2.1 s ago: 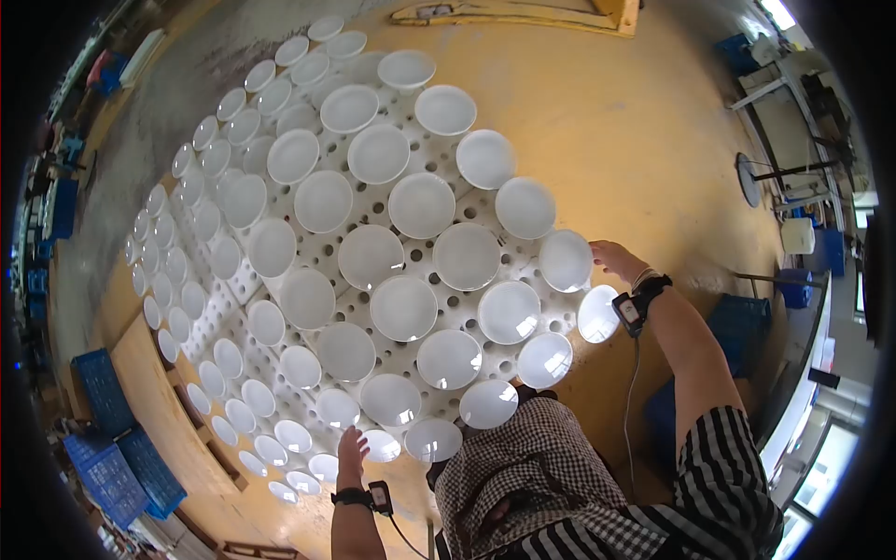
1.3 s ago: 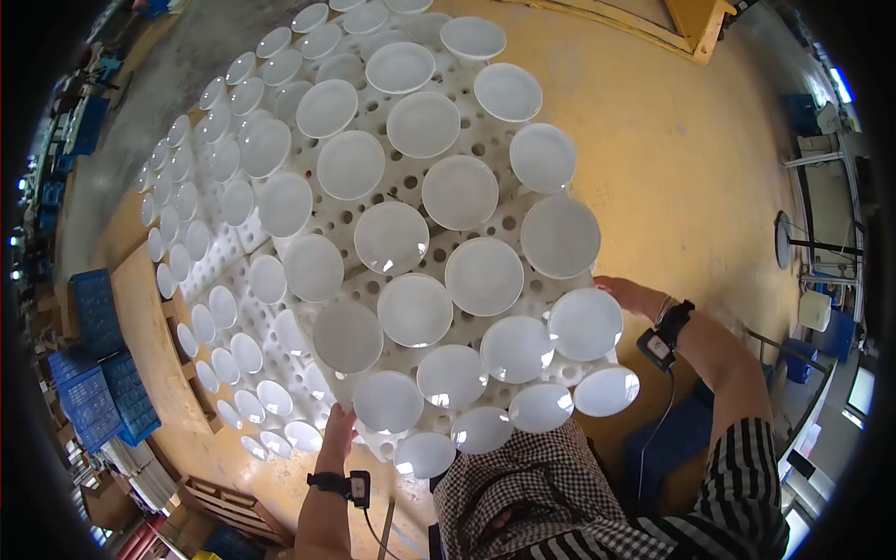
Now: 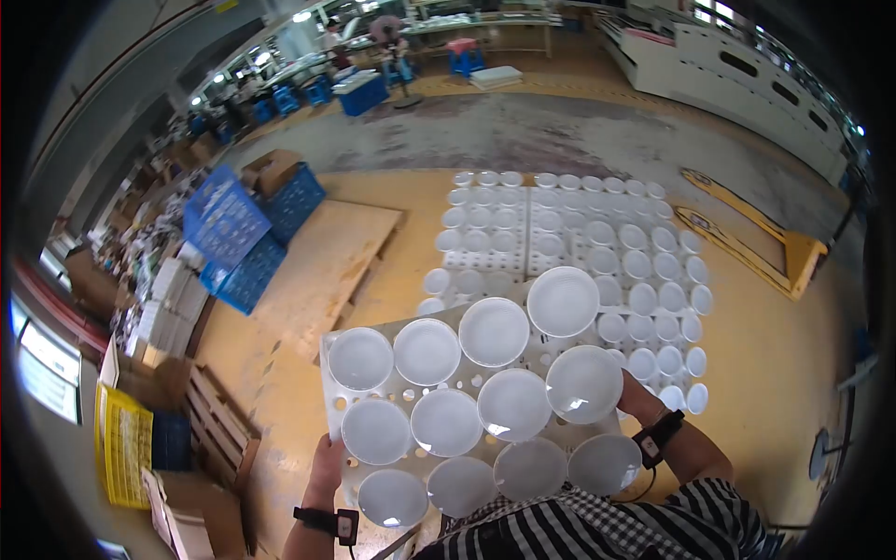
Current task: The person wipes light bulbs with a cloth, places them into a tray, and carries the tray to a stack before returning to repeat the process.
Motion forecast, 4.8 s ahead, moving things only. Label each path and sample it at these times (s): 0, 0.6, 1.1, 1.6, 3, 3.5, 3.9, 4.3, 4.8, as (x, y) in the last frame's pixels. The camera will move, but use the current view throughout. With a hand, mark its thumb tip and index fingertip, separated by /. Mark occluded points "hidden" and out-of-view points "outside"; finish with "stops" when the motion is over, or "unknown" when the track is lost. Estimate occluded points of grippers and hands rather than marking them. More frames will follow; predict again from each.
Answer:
white perforated tray of bulbs: (476, 406) (332, 396) (281, 352) (266, 298) (357, 126) (371, 95) (362, 90) (350, 87) (328, 83)
white light bulb: (392, 498) (314, 495) (260, 440) (224, 356) (319, 160) (344, 126) (342, 118) (329, 112) (314, 105)
white light bulb: (462, 486) (357, 464) (294, 411) (257, 346) (346, 153) (368, 115) (362, 107) (348, 102) (329, 96)
white light bulb: (531, 469) (380, 422) (309, 366) (272, 320) (359, 129) (380, 91) (372, 85) (357, 83) (336, 77)
white light bulb: (605, 463) (426, 391) (338, 335) (292, 310) (377, 117) (396, 77) (385, 72) (370, 70) (345, 66)
left hand: (345, 438)/(348, 433) (260, 462)/(265, 460) (229, 409)/(231, 405) (213, 326)/(216, 319) (312, 147)/(315, 148) (330, 119)/(332, 121) (328, 115)/(329, 117) (317, 105)/(317, 108) (302, 103)/(301, 105)
right hand: (597, 380)/(588, 365) (397, 322)/(392, 323) (325, 289)/(325, 292) (316, 267)/(322, 272) (391, 102)/(391, 105) (399, 72)/(399, 75) (385, 68)/(384, 70) (376, 69)/(374, 72) (345, 65)/(344, 67)

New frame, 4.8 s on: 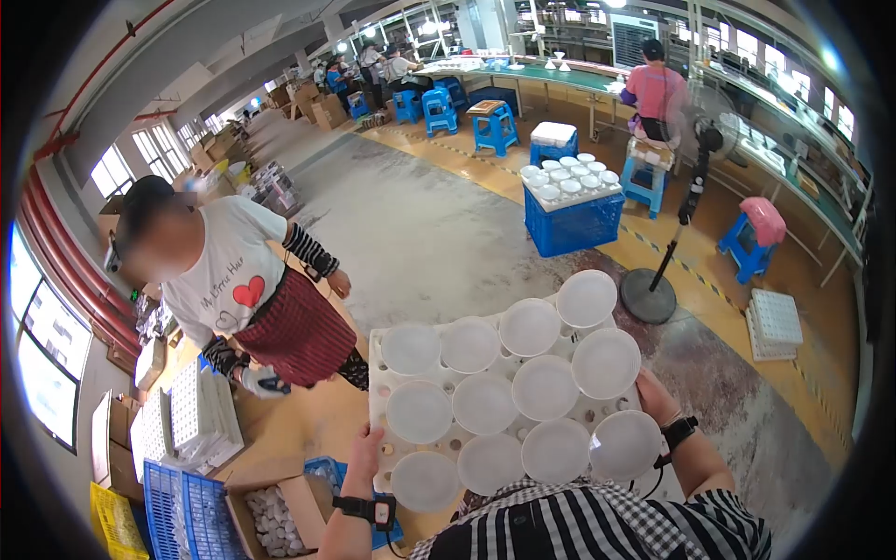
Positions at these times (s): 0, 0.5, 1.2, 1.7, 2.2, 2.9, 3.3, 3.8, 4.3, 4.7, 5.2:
white perforated tray of bulbs: (512, 399) (501, 282) (479, 190) (474, 155) (488, 132) (507, 104) (522, 95) (537, 89) stops
white light bulb: (423, 480) (419, 309) (427, 189) (428, 147) (447, 117) (471, 91) (489, 80) (507, 75) (511, 73) stops
white light bulb: (491, 465) (471, 296) (460, 178) (454, 141) (469, 115) (488, 89) (504, 79) (521, 73) (525, 72) stops
white light bulb: (556, 452) (520, 287) (491, 167) (478, 134) (488, 112) (503, 87) (517, 78) (534, 73) stops
white light bulb: (624, 445) (577, 286) (526, 161) (504, 131) (508, 112) (517, 86) (528, 78) (546, 72) stops
left hand: (382, 430)/(383, 420) (393, 277)/(394, 274) (405, 178)/(404, 182) (414, 139)/(415, 142) (440, 108)/(441, 110) (467, 85)/(468, 87) (487, 76)/(488, 78) (504, 69)/(505, 70) (512, 69)/(513, 71) (512, 72)/(514, 74) (510, 64)/(512, 62)
right hand: (626, 373)/(613, 366) (574, 235)/(567, 234) (519, 141)/(516, 142) (504, 120)/(504, 118) (519, 102)/(517, 105) (525, 79)/(526, 81) (538, 70)/(536, 72) (555, 69)/(554, 72) (556, 68)/(556, 72) (554, 70)/(553, 72) (540, 64)/(550, 65)

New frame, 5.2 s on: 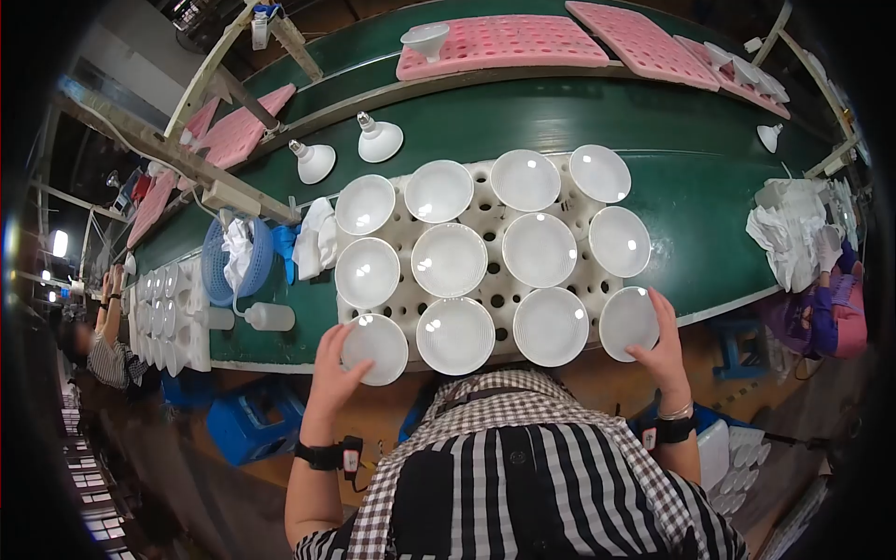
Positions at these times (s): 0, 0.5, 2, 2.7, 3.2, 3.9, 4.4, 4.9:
white light bulb: (374, 350) (368, 343) (397, 226) stops
white light bulb: (455, 336) (455, 336) (466, 333) (454, 338) (468, 183) (489, 210) stops
white light bulb: (550, 326) (550, 326) (550, 328) (567, 332) (595, 356) (473, 338) (365, 296) (339, 302)
white light bulb: (629, 323) (633, 318) (582, 201) stops
left hand: (365, 355)/(345, 319) (394, 371)/(371, 315) (474, 383)/(505, 327) (459, 380)/(498, 333) (487, 228)/(485, 154) (458, 323)/(474, 270) (308, 321)/(308, 288) (290, 330)/(296, 299)
right hand: (627, 348)/(650, 292) (615, 352)/(634, 285) (528, 375)/(539, 302) (556, 370)/(562, 307) (590, 401)/(611, 325) (476, 413)/(453, 290) (357, 352)/(359, 329) (330, 321)/(340, 320)

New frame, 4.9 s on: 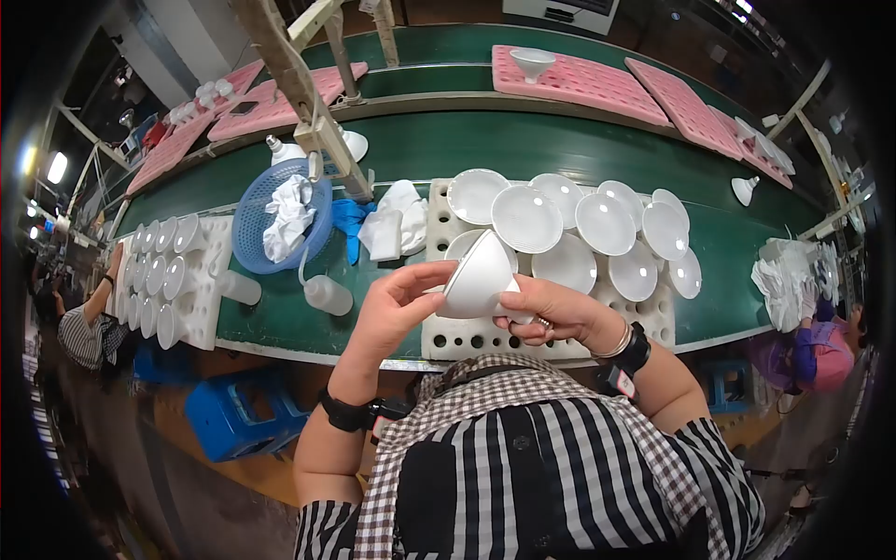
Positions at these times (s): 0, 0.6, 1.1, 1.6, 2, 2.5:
white light bulb: (483, 280) (513, 282) (513, 314) (508, 318) (478, 323) (465, 338)
small folded white cloth: (381, 235) (381, 235) (381, 235) (382, 225) (430, 281) (428, 333)
left hand: (444, 299)/(453, 266) (482, 290)/(486, 263) (405, 263)/(412, 262) (397, 242)/(381, 226) (430, 305)/(435, 276) (425, 353)/(432, 330)
right hand: (501, 293)/(486, 299) (528, 323)/(530, 240) (528, 339)/(519, 292) (519, 339)/(523, 305) (494, 340)/(493, 307) (479, 354)/(478, 333)

